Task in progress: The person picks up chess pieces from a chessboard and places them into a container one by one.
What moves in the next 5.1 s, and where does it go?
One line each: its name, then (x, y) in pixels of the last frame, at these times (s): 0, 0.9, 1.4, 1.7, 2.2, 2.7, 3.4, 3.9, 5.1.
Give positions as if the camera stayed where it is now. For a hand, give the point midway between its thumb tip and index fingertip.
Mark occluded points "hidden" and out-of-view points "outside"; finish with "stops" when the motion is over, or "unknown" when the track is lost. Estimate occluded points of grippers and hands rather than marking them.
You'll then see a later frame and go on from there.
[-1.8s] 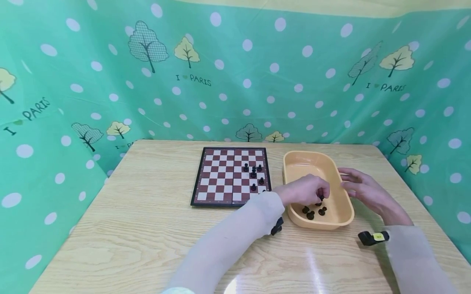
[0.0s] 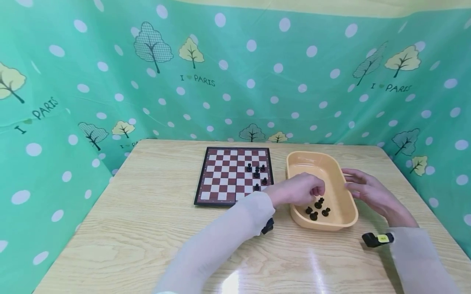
black chess pawn: (257, 187) (257, 187) (257, 187) (257, 187) (257, 187) (258, 187) (258, 187) (258, 186) (296, 186)
left hand: (315, 198) (294, 193) (269, 186) (262, 185) (256, 186) (257, 188) (257, 188) (257, 187) (296, 188)

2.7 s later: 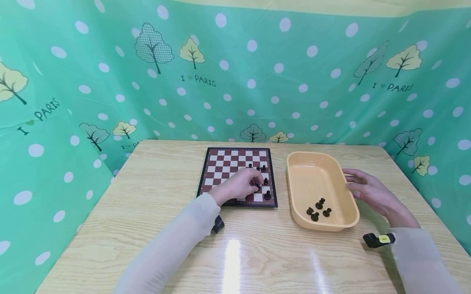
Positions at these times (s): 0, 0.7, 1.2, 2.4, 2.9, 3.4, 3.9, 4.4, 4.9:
black chess pawn: (258, 187) (258, 187) (259, 187) (297, 186) (311, 194) (311, 199) (312, 202) stops
left hand: (258, 188) (257, 189) (258, 187) (297, 188) (311, 195) (311, 199) (309, 204) stops

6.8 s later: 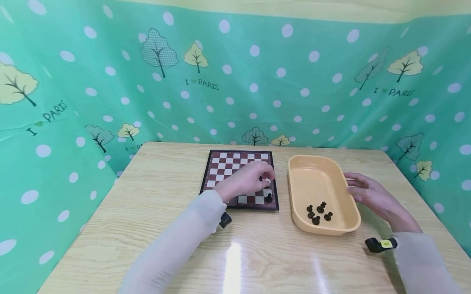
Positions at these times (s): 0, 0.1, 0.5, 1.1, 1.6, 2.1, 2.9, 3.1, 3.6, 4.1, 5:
black chess pawn: (252, 170) (252, 170) (252, 170) (252, 170) (251, 170) (251, 169) (247, 170) (247, 169) (255, 169) (275, 174) (306, 190)
left hand: (269, 182) (265, 181) (255, 174) (254, 170) (252, 170) (252, 171) (249, 171) (248, 170) (256, 171) (277, 175) (308, 190)

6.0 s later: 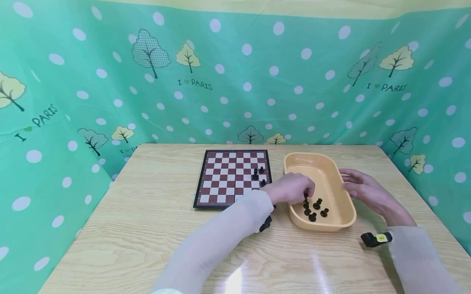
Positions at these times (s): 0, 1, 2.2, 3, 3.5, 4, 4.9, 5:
left hand: (303, 199) (302, 199) (292, 190) (259, 182) (252, 173) (254, 172) (256, 170) (258, 169)

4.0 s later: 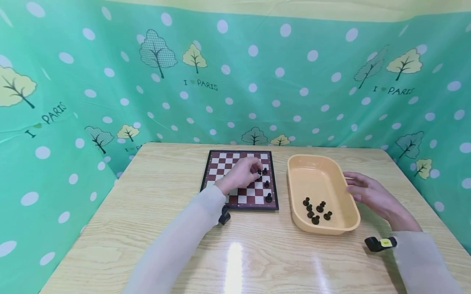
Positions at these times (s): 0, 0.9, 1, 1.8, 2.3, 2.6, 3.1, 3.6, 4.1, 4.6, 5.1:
tall black chess king: (259, 176) (263, 172) (263, 171) (303, 180) (315, 189) (317, 194) (316, 199) stops
left hand: (258, 173) (261, 171) (263, 170) (304, 180) (316, 188) (319, 193) (316, 198) (316, 200) (318, 200) (316, 198) (308, 196)

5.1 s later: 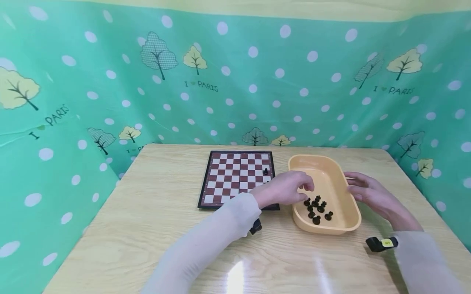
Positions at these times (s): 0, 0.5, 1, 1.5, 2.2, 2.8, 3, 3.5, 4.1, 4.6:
small black chess piece: (269, 198) (269, 198) (269, 198) (269, 198) (271, 195) (272, 192) (279, 191) (298, 188) (305, 193) (303, 198)
left hand: (309, 196) (293, 190) (272, 190) (271, 196) unknown

